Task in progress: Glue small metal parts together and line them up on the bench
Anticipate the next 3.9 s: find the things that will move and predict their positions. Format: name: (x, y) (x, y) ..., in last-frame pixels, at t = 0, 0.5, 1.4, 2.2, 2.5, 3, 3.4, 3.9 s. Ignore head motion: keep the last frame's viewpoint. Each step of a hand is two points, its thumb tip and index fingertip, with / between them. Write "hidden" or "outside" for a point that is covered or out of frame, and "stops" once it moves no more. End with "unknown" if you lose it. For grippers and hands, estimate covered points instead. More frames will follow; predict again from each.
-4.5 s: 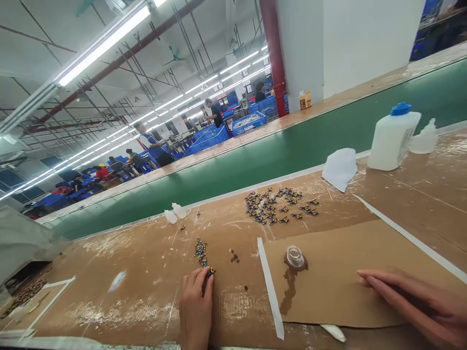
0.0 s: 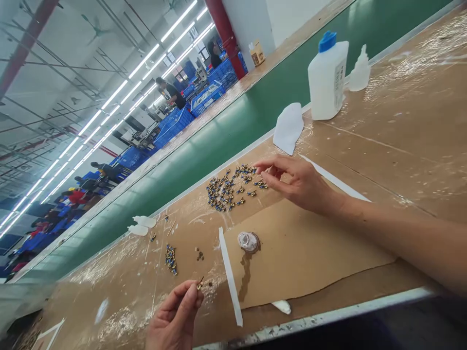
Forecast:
small blue and gold metal part: (200, 283) (206, 291) (190, 298) (200, 292) (206, 286) stops
left hand: (196, 289)/(192, 282) (206, 291)/(200, 291) (195, 301)/(187, 301) (202, 293)/(197, 293) (207, 288)/(200, 289) (205, 288)/(197, 288) (207, 288)/(200, 287) (202, 295)/(196, 289)
right hand: (264, 174)/(255, 168) (262, 179)/(254, 176) (223, 319)/(219, 302) (283, 291)/(268, 287) (300, 254)/(289, 249) (304, 253)/(294, 249) stops

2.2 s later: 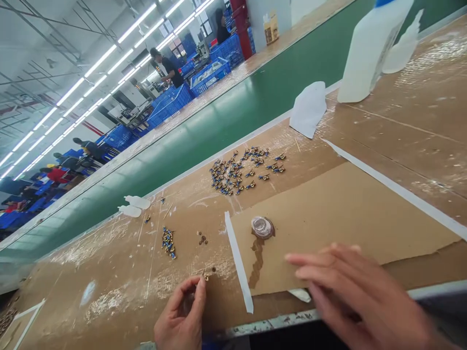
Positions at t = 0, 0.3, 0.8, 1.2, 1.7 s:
right hand: (317, 282)/(298, 277) (333, 241)/(320, 235) (339, 240)/(327, 235) stops

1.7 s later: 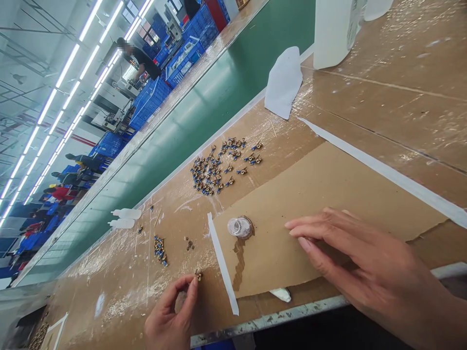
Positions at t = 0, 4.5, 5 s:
left hand: (194, 286)/(189, 278) (168, 250)/(173, 250) (186, 251)/(193, 250)

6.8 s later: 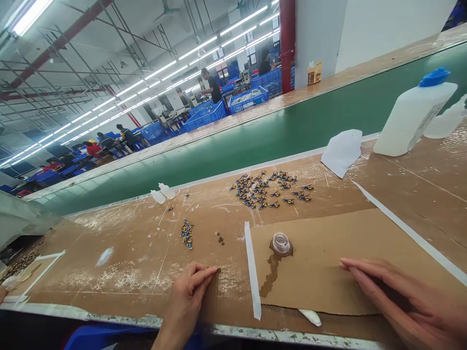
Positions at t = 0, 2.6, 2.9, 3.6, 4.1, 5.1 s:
small blue and gold metal part: hidden (186, 221) (200, 240) (255, 245) (283, 231) (266, 233)
left hand: (213, 274)/(220, 273) (186, 218)/(185, 222) (198, 241)/(196, 238) (253, 254)/(247, 247) (280, 234)/(280, 232) (268, 239)/(258, 235)

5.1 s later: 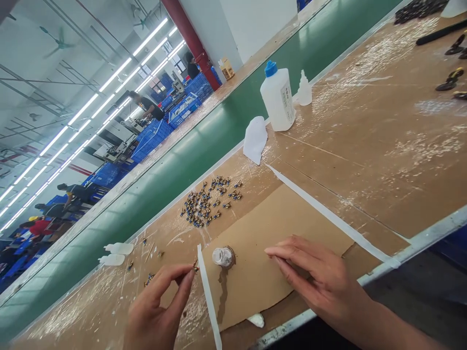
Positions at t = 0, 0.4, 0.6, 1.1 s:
small blue and gold metal part: (196, 265) (177, 318) stops
left hand: (193, 275)/(191, 271) (175, 320)/(170, 323) (179, 318)/(173, 322) (183, 318)/(178, 320)

